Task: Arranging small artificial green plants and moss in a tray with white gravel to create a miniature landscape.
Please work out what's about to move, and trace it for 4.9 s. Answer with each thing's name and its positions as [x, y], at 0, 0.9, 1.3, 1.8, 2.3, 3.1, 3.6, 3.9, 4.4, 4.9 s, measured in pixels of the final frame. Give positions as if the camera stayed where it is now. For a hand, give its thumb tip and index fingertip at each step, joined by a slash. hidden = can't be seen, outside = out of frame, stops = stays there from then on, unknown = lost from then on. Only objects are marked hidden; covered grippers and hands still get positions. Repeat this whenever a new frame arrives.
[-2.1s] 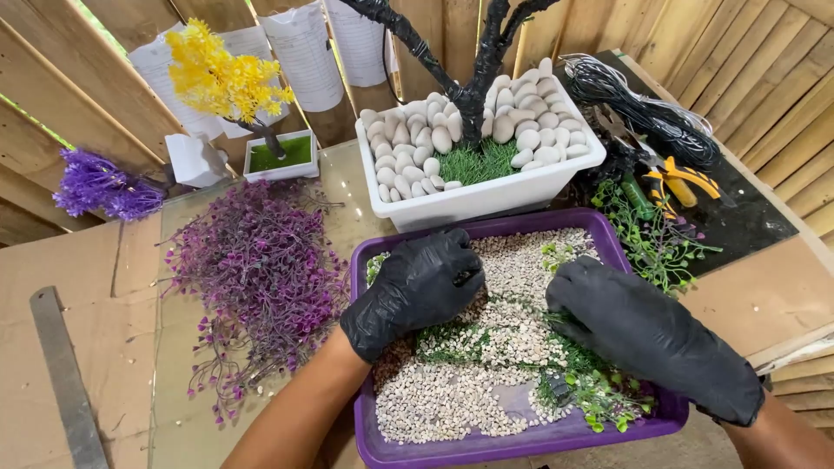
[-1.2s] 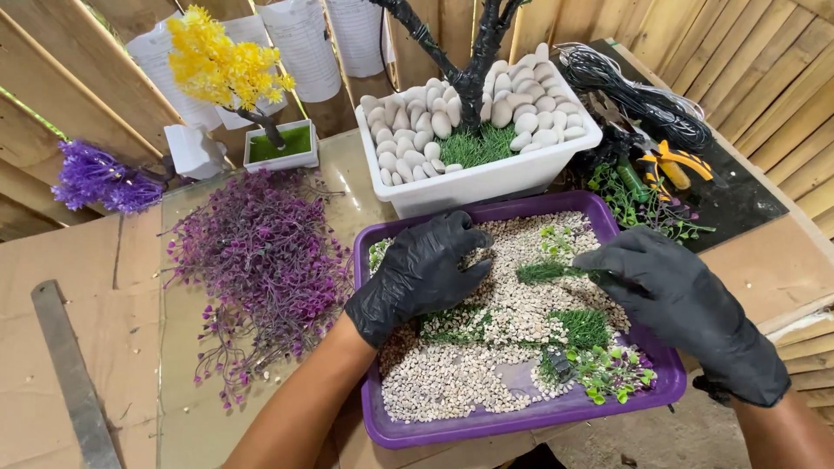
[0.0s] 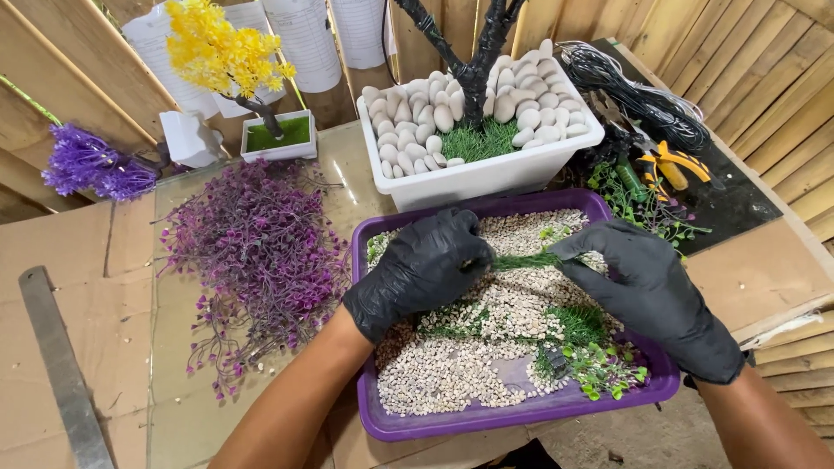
green artificial grass strip: [493, 264] [486, 253] [488, 254] [492, 256] [487, 242] [501, 260] [499, 250] [447, 302] [448, 294] [450, 303]
left hand: [487, 257]/[489, 259] [476, 256]/[475, 247] [482, 253]/[478, 240] [479, 254]/[472, 250] [476, 239]/[464, 244] [485, 258]/[472, 257] [485, 248]/[471, 250] [492, 224]/[463, 226] [461, 215]/[459, 182] [458, 221]/[465, 205]
right hand: [566, 265]/[561, 248] [542, 259]/[528, 244] [530, 267]/[534, 244] [529, 259]/[538, 250] [533, 269]/[535, 222] [535, 266]/[532, 251] [539, 263]/[540, 240] [535, 283]/[559, 271] [551, 262]/[557, 270] [597, 295]/[595, 301]

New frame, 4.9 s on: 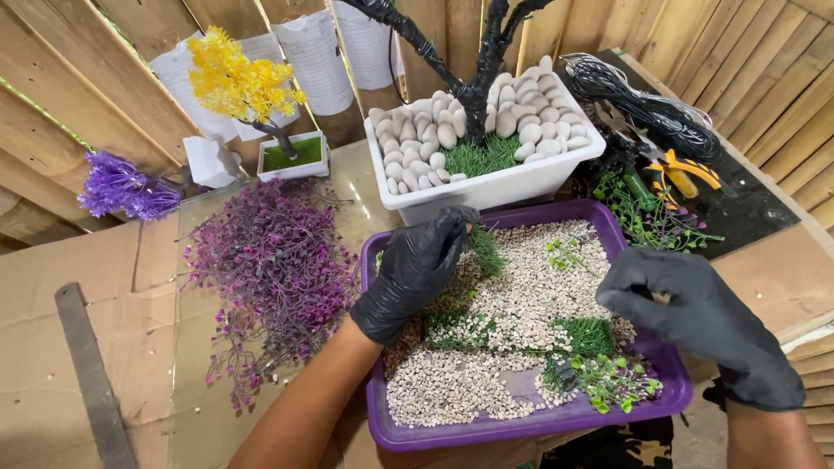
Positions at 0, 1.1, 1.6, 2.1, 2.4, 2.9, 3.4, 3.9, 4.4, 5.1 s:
green artificial grass strip: [456, 310] [525, 295] [555, 268] [539, 264] [536, 268] [532, 261] [536, 248] [532, 249] [541, 231] [498, 194]
left hand: [464, 230]/[470, 215] [473, 257]/[488, 261] [533, 273]/[519, 280] [528, 269]/[522, 257] [516, 263]/[519, 236] [522, 273]/[518, 253] [507, 261]/[509, 245] [502, 257]/[503, 242] [503, 236]/[505, 241] [483, 212]/[480, 208]
right hand: [604, 302]/[602, 308] [584, 289]/[583, 274] [562, 275]/[562, 227] [552, 258]/[534, 247] [556, 268]/[534, 243] [556, 259]/[539, 239] [566, 247]/[552, 206] [567, 258]/[551, 231] [550, 267]/[542, 184] [512, 292]/[498, 249]

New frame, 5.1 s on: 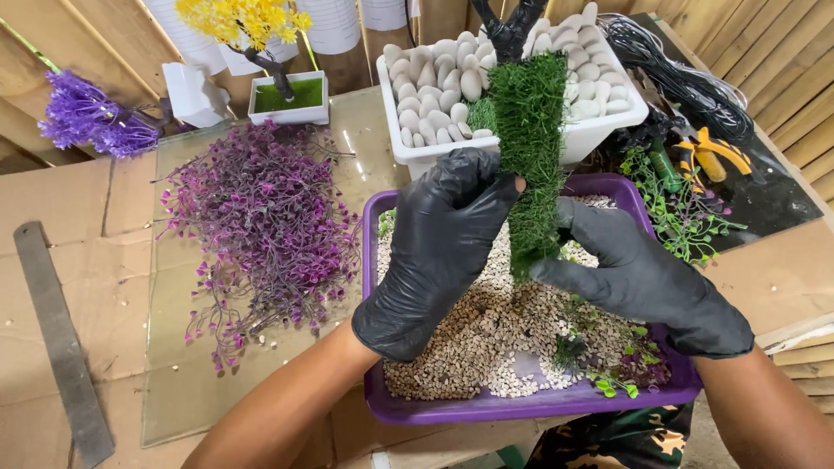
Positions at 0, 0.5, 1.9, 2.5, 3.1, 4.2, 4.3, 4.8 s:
green artificial grass strip: [532, 159] [543, 168] [525, 157] [521, 156] [532, 167] [538, 223] [531, 231] [521, 194]
left hand: [516, 177]/[511, 172] [524, 185]/[515, 172] [472, 172]/[488, 172] [472, 181]/[492, 163] [500, 175]/[499, 165] [552, 219]/[547, 194] [551, 221]/[545, 198] [489, 153]/[477, 168]
right hand: [534, 270]/[521, 222] [536, 261]/[508, 218] [535, 250]/[513, 228] [536, 242]/[514, 221] [554, 253]/[529, 217] [546, 251]/[521, 233] [548, 258]/[522, 229] [571, 246]/[562, 226]

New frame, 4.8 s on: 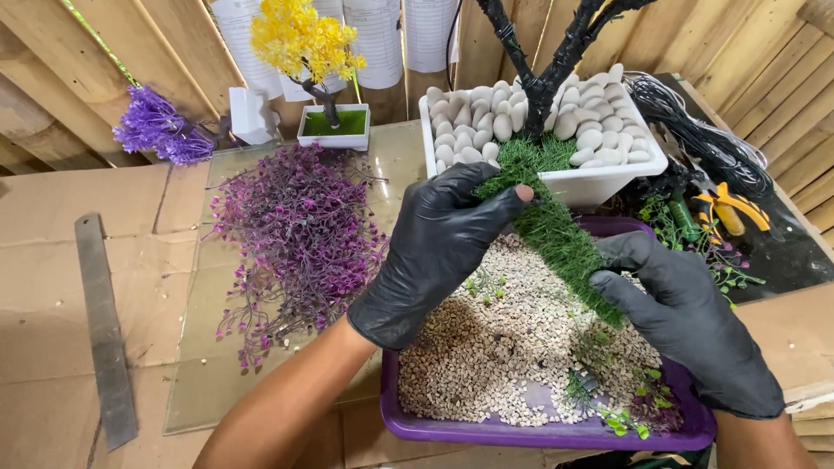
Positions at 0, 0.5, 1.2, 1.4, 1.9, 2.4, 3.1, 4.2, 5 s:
green artificial grass strip: [550, 229] [585, 255] [579, 290] [575, 287] [577, 327] [557, 262] [527, 238] [512, 236] [505, 251]
left hand: [526, 191]/[513, 203] [510, 222]/[505, 223] [500, 274]/[477, 299] [497, 275]/[490, 286] [519, 318]/[508, 241] [489, 271]/[484, 251] [439, 220]/[440, 246] [453, 223]/[456, 241] [481, 249]/[474, 247]
right hand: [593, 283]/[585, 264] [660, 302]/[650, 265] [693, 317]/[676, 288] [647, 335]/[656, 284] [651, 300]/[638, 263] [621, 272]/[628, 259] [593, 236]/[588, 247] [557, 224]/[556, 232] [538, 252]/[544, 247]

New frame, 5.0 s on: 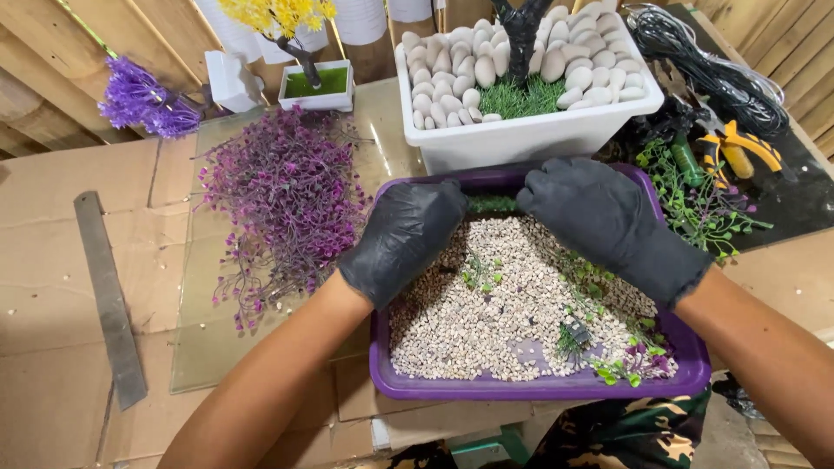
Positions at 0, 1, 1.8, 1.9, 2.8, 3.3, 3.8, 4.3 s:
green artificial grass strip: [491, 205] [482, 196] [460, 205] [460, 203] [461, 202] [462, 196] [462, 199] [456, 188]
left hand: [459, 201]/[454, 200] [438, 177]/[420, 205] [403, 185]/[391, 224] [399, 185]/[387, 224] [420, 193]/[401, 208] [420, 185]/[409, 187] [402, 200]/[424, 193] [404, 203]/[412, 192]
right hand: [528, 206]/[536, 200] [518, 202]/[525, 203] [495, 203]/[503, 197] [496, 201]/[505, 191] [513, 190]/[501, 192] [513, 185]/[505, 189] [503, 196]/[507, 187] [499, 197]/[507, 186]

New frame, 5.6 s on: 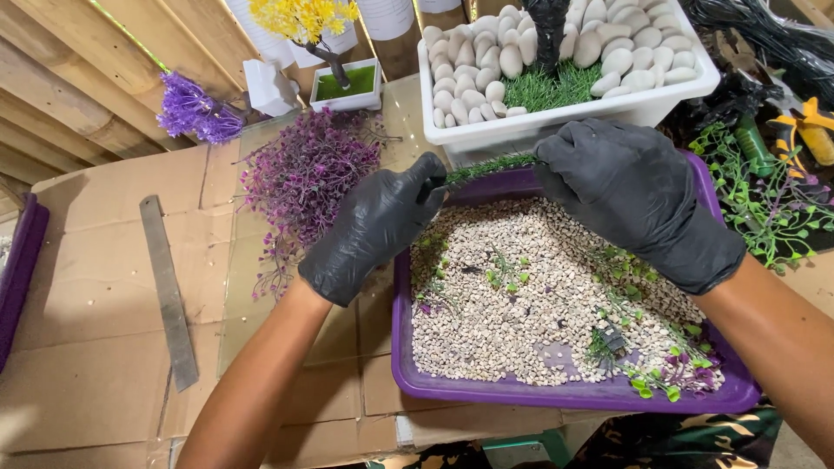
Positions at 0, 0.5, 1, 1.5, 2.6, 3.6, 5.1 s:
green artificial grass strip: [491, 167] [489, 189] [491, 183] [491, 206] [488, 219] [497, 208] [485, 205]
left hand: [439, 189]/[442, 176] [432, 187]/[441, 186] [439, 210]/[443, 195] [438, 213]/[443, 200] [418, 214]/[435, 232] [440, 230]/[441, 241] [423, 212]/[435, 217]
right hand: [545, 162]/[553, 160] [533, 196]/[544, 190] [529, 193]/[537, 180] [527, 201]/[529, 190] [555, 205]/[535, 213] [558, 190]/[541, 182] [568, 198]/[536, 184]

